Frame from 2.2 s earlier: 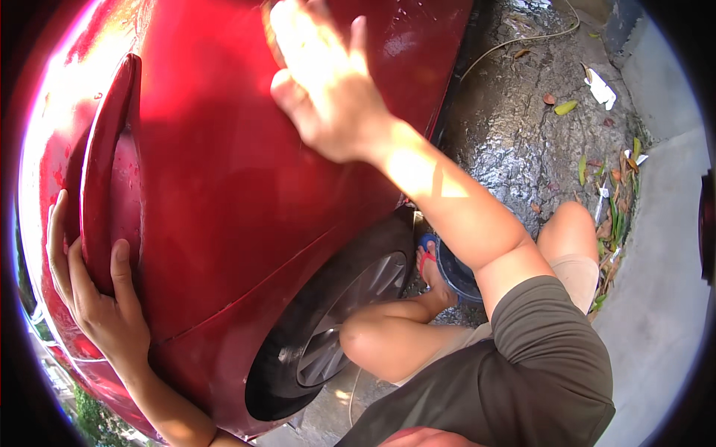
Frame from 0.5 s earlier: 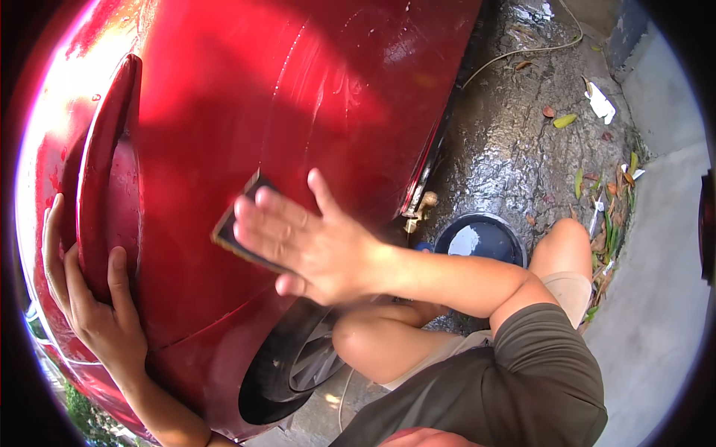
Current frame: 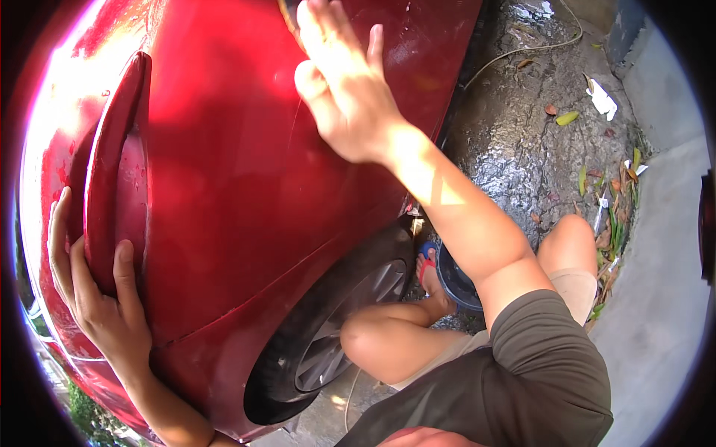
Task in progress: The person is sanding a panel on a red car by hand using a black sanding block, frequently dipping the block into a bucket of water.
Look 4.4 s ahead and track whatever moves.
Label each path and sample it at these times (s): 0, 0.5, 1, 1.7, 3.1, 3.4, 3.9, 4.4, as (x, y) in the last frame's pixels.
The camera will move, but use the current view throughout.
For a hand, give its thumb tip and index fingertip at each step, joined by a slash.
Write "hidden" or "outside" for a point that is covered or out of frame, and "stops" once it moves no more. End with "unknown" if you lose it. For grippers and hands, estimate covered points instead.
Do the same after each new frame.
black sandpaper sanding block: (302, 22) (262, 225) (315, 26) (338, 14) (392, 96) (442, 100) (367, 51) (294, 181)
left hand: (105, 241)/(83, 219) (107, 249)/(83, 230) (112, 246)/(90, 227) (109, 242)/(84, 222) (113, 230)/(85, 206) (106, 240)/(78, 224) (107, 238)/(79, 215) (103, 249)/(70, 236)
right hand: (292, 79)/(305, 10) (279, 242)/(256, 178) (301, 81)/(316, 13) (306, 80)/(326, 15) (396, 107)/(414, 73) (448, 117)/(469, 74) (336, 95)/(361, 40) (286, 243)/(285, 165)

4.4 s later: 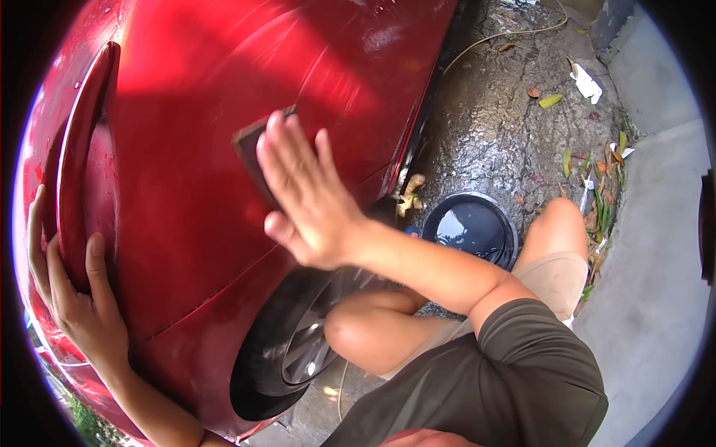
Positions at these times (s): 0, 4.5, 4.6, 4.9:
black sandpaper sanding block: (272, 159) (232, 272) (231, 276) (248, 229)
left hand: (82, 244)/(51, 233) (71, 258)/(40, 252) (74, 261)/(41, 250) (67, 237)/(51, 243)
right hand: (265, 225)/(263, 142) (319, 256)/(274, 248) (317, 258)/(269, 251) (302, 249)/(248, 236)

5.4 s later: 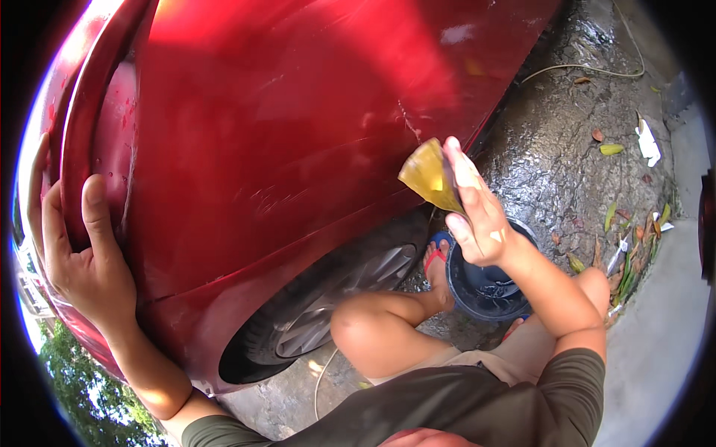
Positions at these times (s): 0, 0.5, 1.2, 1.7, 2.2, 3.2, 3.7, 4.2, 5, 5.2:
black sandpaper sanding block: (434, 178) (494, 259) (504, 246) (497, 253) (410, 150) (486, 257) hidden hidden (524, 246) (521, 249)
left hand: (91, 179)/(65, 180) (398, 161)/(403, 74) (491, 237)/(488, 239) (481, 246)/(487, 246) (484, 187)/(490, 158) (348, 113)/(333, 10) (378, 225)/(401, 169) (469, 252)/(456, 220) (505, 231)/(508, 230) (504, 230)/(506, 228)
right hand: (456, 220)/(452, 163) (500, 280)/(496, 254) (510, 244)/(506, 243) (503, 247)/(503, 239) (438, 175)/(423, 125) (485, 260)/(485, 233) (487, 255)/(498, 228) (515, 233)/(516, 231) (526, 254)/(519, 240) (524, 262)/(518, 249)

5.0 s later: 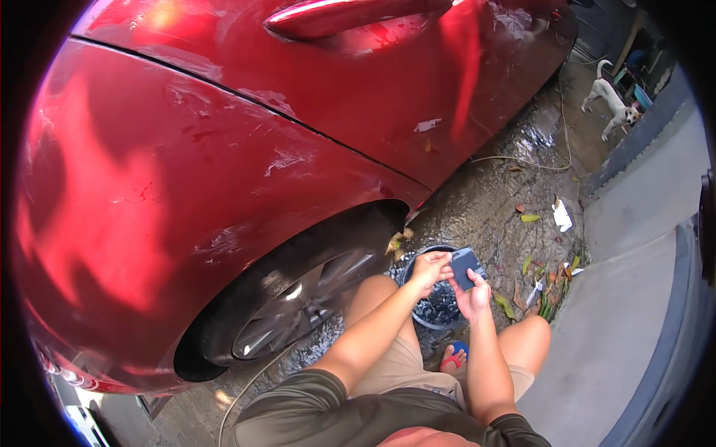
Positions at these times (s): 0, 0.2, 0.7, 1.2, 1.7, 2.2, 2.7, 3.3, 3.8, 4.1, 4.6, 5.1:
black sandpaper sanding block: (465, 268) (464, 269) (469, 232) (435, 171) (435, 166) (381, 181) (440, 178) (412, 160) (436, 150) (445, 167) (424, 156) (362, 163)
left hand: (451, 256)/(452, 258) (451, 255)/(451, 255) (476, 182)/(472, 157) outside outside outside outside outside outside outside outside outside
right hand: (468, 272)/(462, 264) (468, 276)/(463, 268) (471, 227)/(475, 215) (414, 174)/(436, 160) (416, 177)/(433, 155) (367, 212)/(389, 176) (405, 184)/(428, 164) (384, 179)/(414, 150) (406, 168)/(429, 145) (410, 173)/(436, 156) (404, 184)/(424, 158) (348, 202)/(375, 146)

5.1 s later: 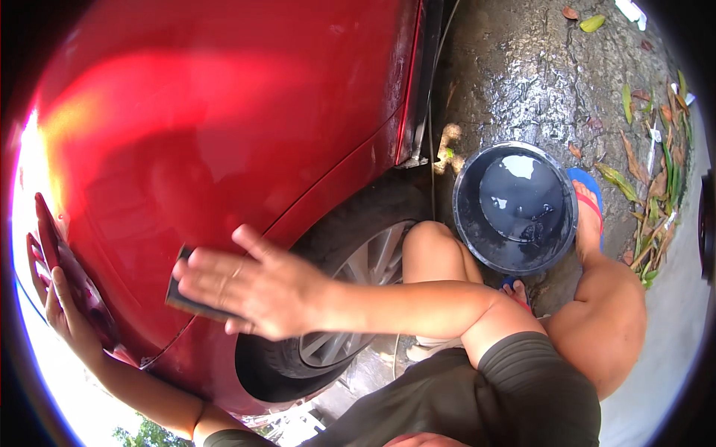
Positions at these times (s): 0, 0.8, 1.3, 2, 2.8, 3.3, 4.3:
black sandpaper sanding block: (208, 286) (213, 277) (318, 71) (377, 43) (322, 40) (297, 165) (362, 0)
left hand: (53, 276)/(70, 282) (54, 280)/(67, 283) (56, 283)/(62, 274) (54, 285)/(52, 270) (57, 281)/(63, 273) (60, 286)/(65, 276) (62, 280)/(65, 268)
right hand: (236, 317)/(196, 265) (240, 302)/(207, 244) (284, 131)/(303, 67) (350, 102)/(388, 39) (302, 99)/(323, 37) (302, 182)/(306, 119) (337, 56)/(357, 6)

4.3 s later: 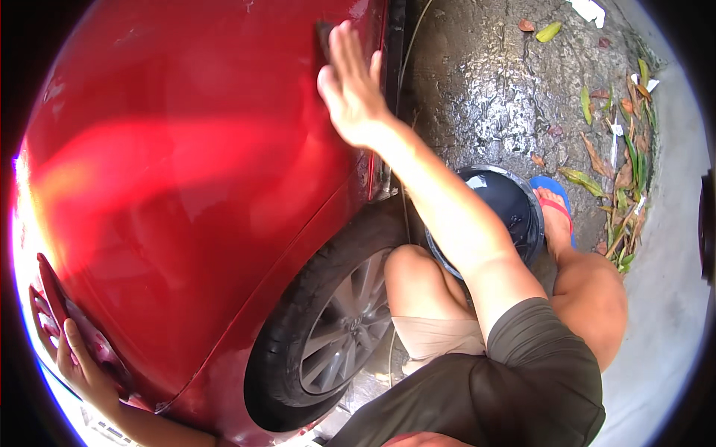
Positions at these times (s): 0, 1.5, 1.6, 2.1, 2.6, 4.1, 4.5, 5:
black sandpaper sanding block: (330, 47) (299, 104) (256, 207) (258, 242) (251, 127) (211, 253) (235, 145) (322, 33)
right hand: (309, 105)/(325, 53) (298, 155)/(325, 85) (259, 244)/(250, 175) (259, 272)/(247, 210) (256, 175)/(264, 106) (225, 250)/(198, 193) (251, 203)/(242, 138) (299, 67)/(321, 28)

